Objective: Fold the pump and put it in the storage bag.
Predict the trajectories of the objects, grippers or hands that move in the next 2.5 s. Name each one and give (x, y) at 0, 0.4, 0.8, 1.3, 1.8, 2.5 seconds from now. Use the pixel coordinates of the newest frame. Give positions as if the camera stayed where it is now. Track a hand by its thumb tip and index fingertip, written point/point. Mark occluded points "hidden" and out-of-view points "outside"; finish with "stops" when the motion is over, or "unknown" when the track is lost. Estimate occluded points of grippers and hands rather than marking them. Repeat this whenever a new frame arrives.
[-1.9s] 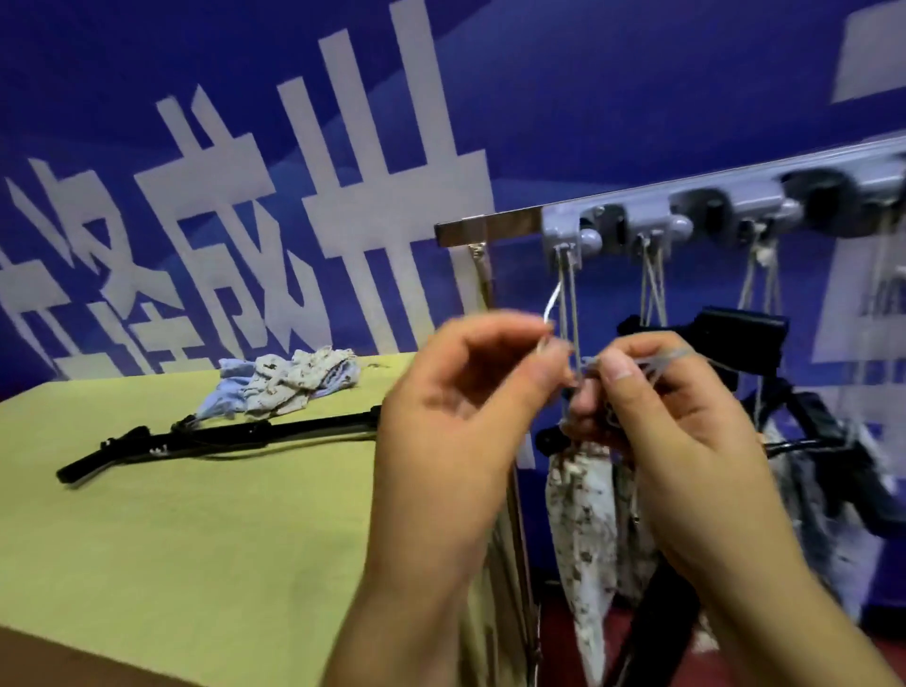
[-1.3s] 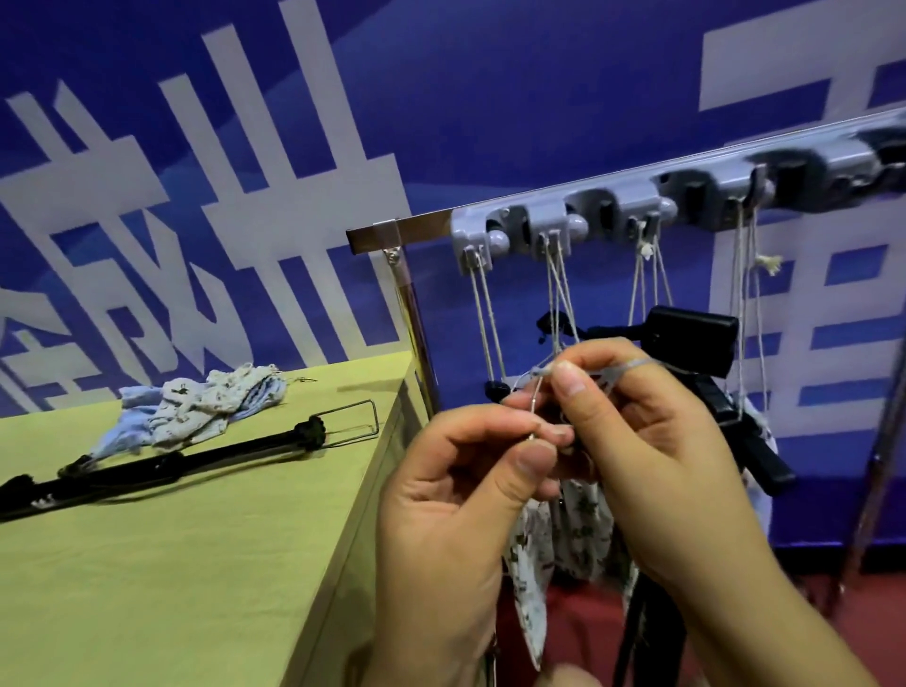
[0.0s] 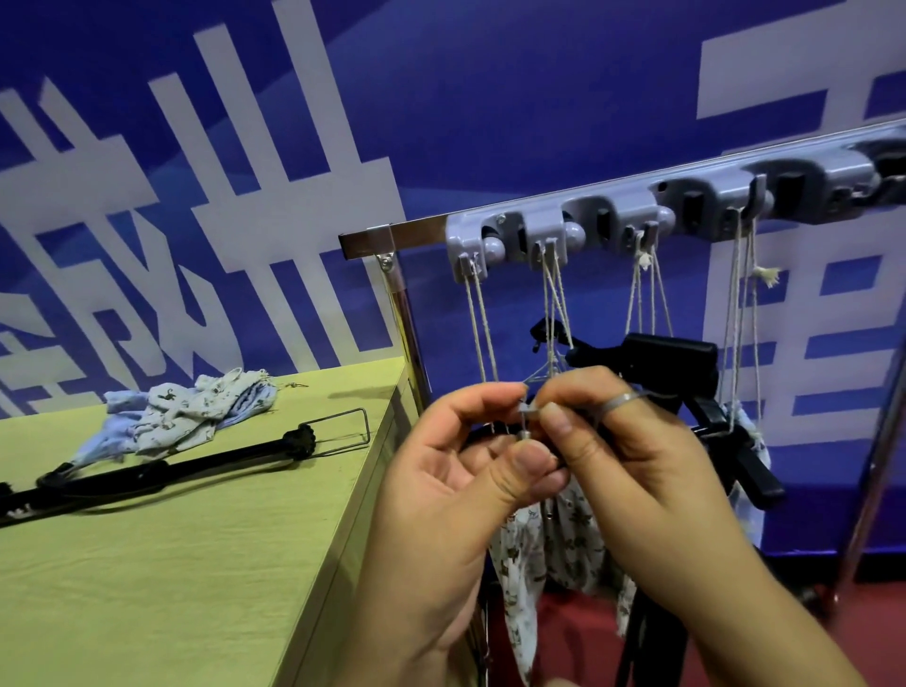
black hand pump with hose: (660, 616) (659, 623) (698, 592) (601, 505) (495, 405) (421, 373)
white patterned drawstring bag: (195, 409) (195, 409) (195, 409) (195, 409) (195, 409) (209, 394)
left hand: (579, 481)/(543, 398) (548, 459)/(533, 406) unknown
right hand: (540, 414)/(523, 420) (525, 419)/(509, 426) (527, 274)/(530, 291) (841, 190)/(723, 270) (451, 452)/(464, 437) (391, 408)/(404, 395)

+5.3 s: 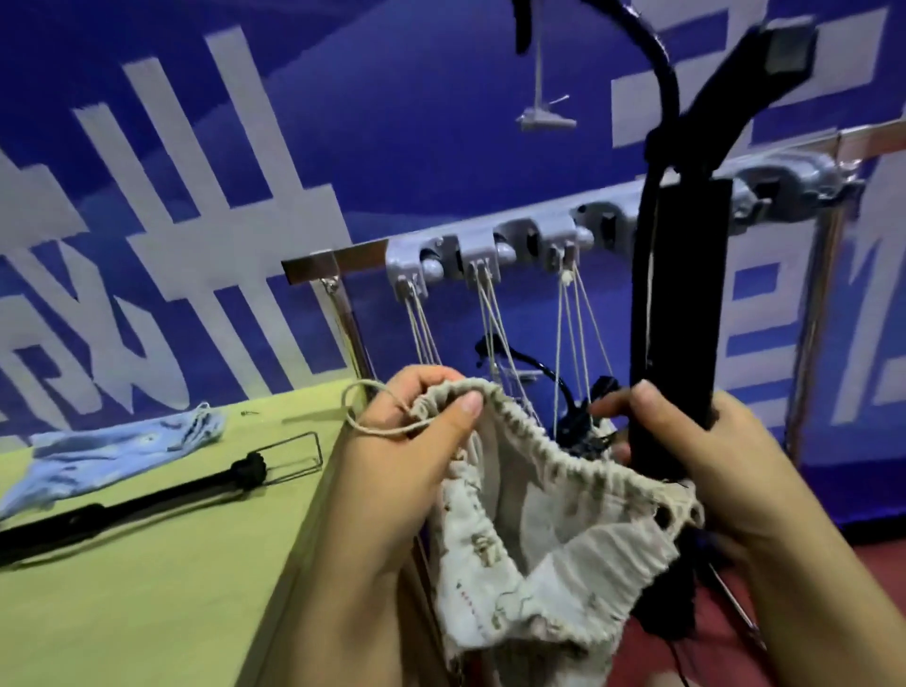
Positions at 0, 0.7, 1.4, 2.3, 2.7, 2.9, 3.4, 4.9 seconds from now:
black hand pump with hose: (682, 354) (665, 339) (737, 289) (600, 421) (581, 483) (594, 512) (626, 465) (483, 424)
white patterned drawstring bag: (545, 567) (556, 577) (637, 623) (579, 615) (572, 597) (537, 576) (599, 577) (553, 582)
small metal inflation needle: (556, 101) hidden hidden hidden (417, 322) (412, 318) hidden hidden
left hand: (482, 397)/(480, 394) (517, 434)/(510, 450) (576, 455)/(586, 454) (539, 390)/(544, 398) (500, 362)/(504, 361) (501, 362)/(507, 373) (387, 386)/(424, 409) (541, 416)/(519, 409)
right hand: (655, 420)/(594, 411) (584, 441)/(626, 396) (696, 189)/(704, 229) (539, 436)/(572, 384) (552, 481)/(573, 443) (571, 518)/(540, 450) (580, 424)/(603, 404) (539, 455)/(558, 447)

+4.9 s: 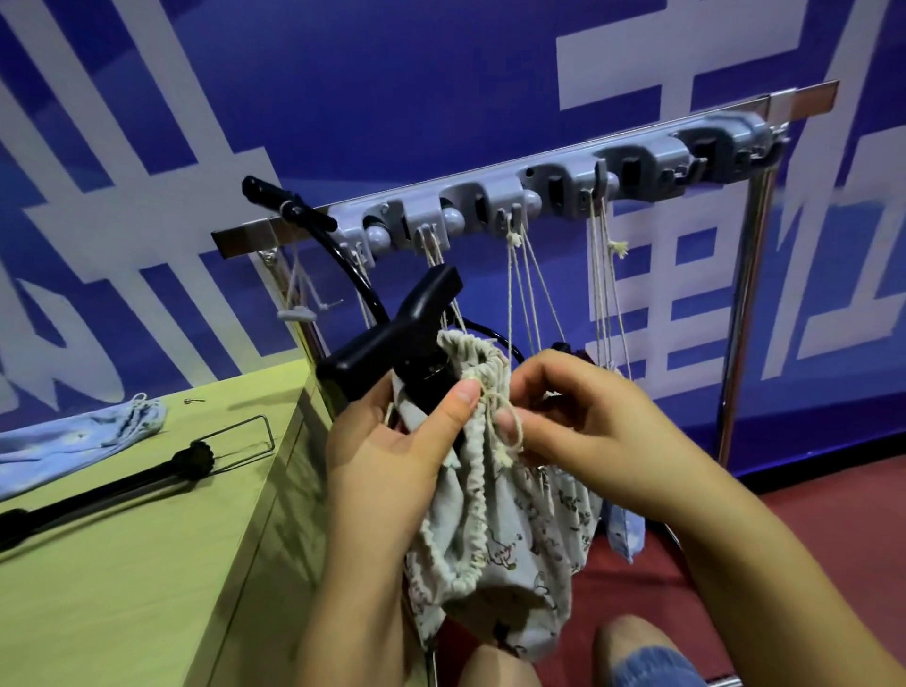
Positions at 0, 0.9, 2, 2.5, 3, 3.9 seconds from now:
black hand pump with hose: (428, 390) (445, 411) (522, 477) (477, 460) (515, 407) (658, 395)
white patterned drawstring bag: (495, 538) (499, 539) (596, 557) (514, 546) (533, 572) (610, 512)
left hand: (489, 379)/(462, 369) (488, 405)/(444, 401) (278, 416)/(322, 360) unknown
right hand: (488, 418)/(507, 409) (569, 334)/(545, 341) (735, 276)/(594, 320) (653, 317)/(619, 298) (793, 283)/(752, 301) (605, 298)/(556, 323)

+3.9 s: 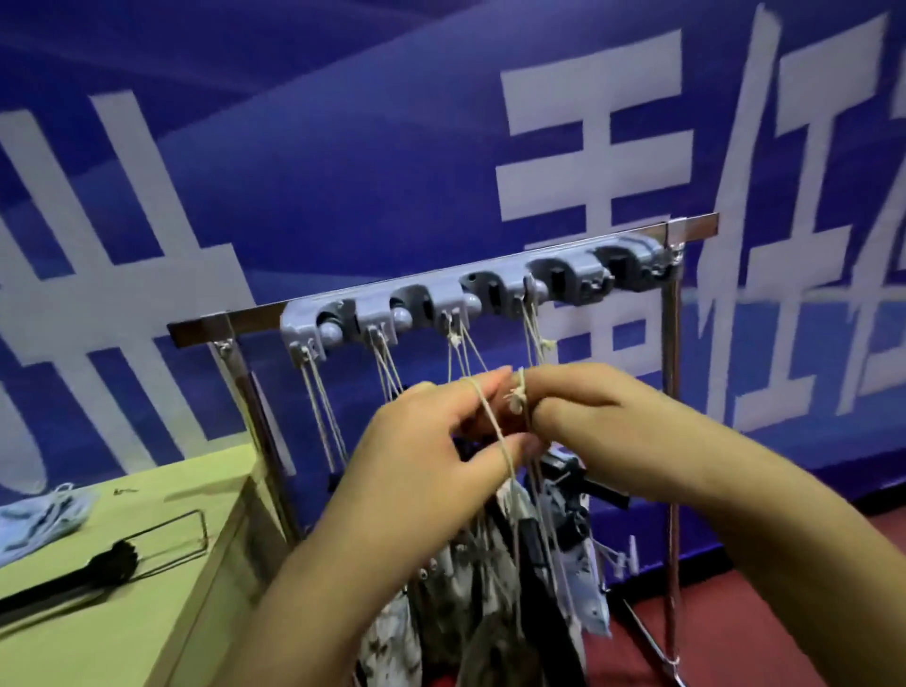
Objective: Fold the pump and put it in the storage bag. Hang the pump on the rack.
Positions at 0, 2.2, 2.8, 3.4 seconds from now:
left hand: (555, 445)/(538, 357) (250, 510)/(258, 482) (54, 612)/(53, 594) (59, 654)/(72, 654)
right hand: (514, 412)/(472, 435) (345, 360)/(356, 318) (206, 587)/(205, 540) (251, 495)/(213, 555)

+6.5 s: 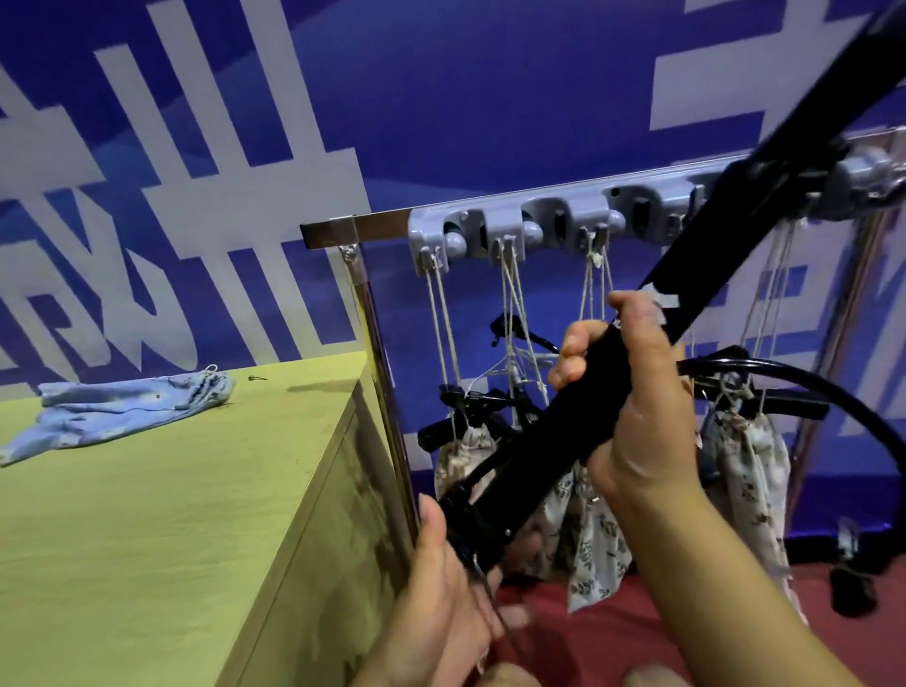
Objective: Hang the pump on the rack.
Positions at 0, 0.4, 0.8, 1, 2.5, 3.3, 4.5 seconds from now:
black hand pump with hose: hidden (591, 400) (590, 499) (603, 443) (616, 512) (647, 564) (609, 564)

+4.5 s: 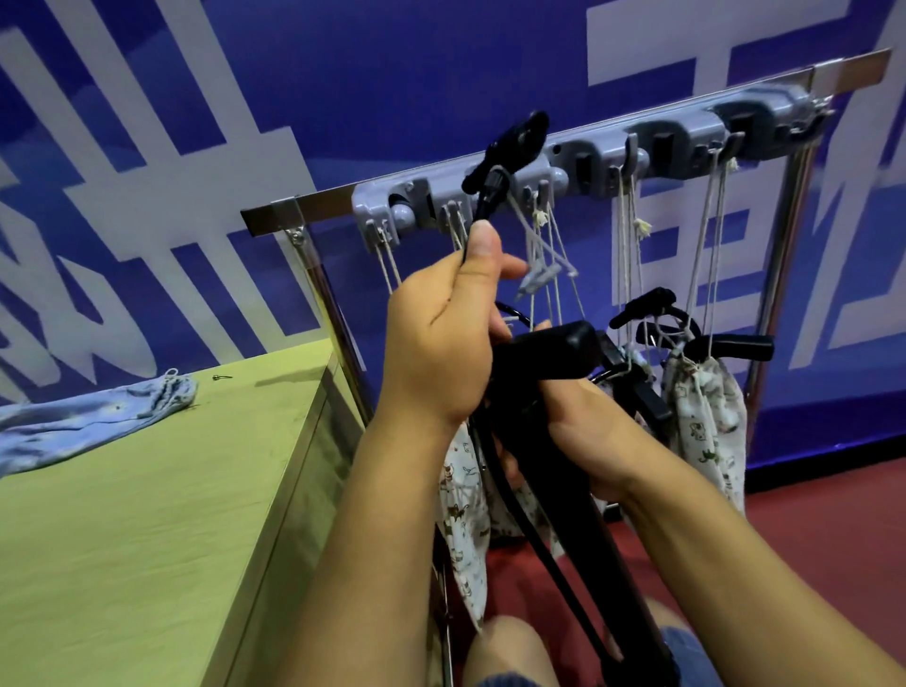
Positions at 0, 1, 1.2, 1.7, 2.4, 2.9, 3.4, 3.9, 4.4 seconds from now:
black hand pump with hose: (566, 503) (530, 542) (528, 561) (572, 585) (500, 626) (479, 605) (443, 546) (395, 461) (442, 508)
small metal inflation needle: (222, 377) (222, 377) (222, 377) (222, 377) (222, 377) (222, 377) (222, 377) (241, 388) (259, 399)
left hand: (476, 231)/(524, 307) (556, 416)/(546, 422) (585, 438)/(567, 451) (497, 395)/(470, 403) (418, 443)/(410, 432) (394, 411)/(394, 405) (199, 434)/(208, 430) (222, 383)/(222, 374) (248, 402)/(252, 403)
right hand: (504, 359)/(494, 422) (534, 304)/(496, 313) (525, 321)/(503, 351) (463, 410)/(480, 447) (409, 426)/(406, 434) (397, 410)/(382, 425) (311, 384)/(309, 404) (332, 369)/(328, 377) (360, 383)/(355, 392)

